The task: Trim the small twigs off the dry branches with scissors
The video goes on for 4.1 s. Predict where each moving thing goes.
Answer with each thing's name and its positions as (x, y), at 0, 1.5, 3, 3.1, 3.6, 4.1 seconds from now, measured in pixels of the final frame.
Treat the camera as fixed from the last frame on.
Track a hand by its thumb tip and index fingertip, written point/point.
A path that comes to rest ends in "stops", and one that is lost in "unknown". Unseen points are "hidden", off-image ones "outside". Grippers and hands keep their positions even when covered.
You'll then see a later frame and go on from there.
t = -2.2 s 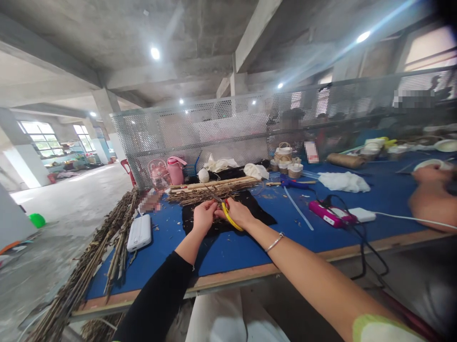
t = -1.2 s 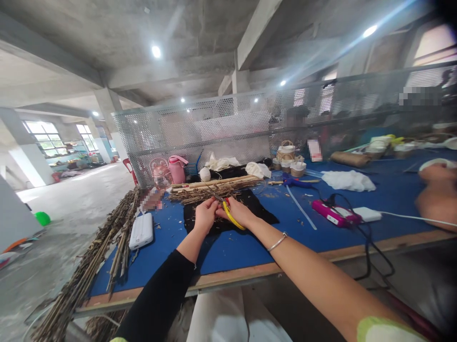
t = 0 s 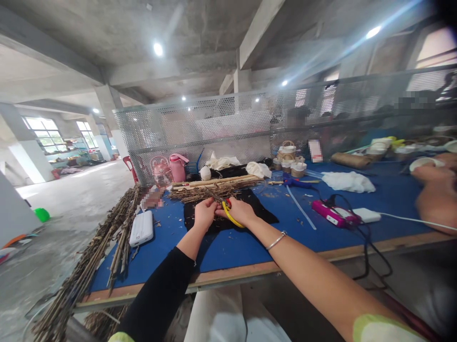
left hand: (219, 203)/(221, 200) (217, 199)/(219, 197) (215, 200)/(218, 202) (215, 201)/(218, 203) (216, 201)/(220, 201) (214, 202)/(218, 208)

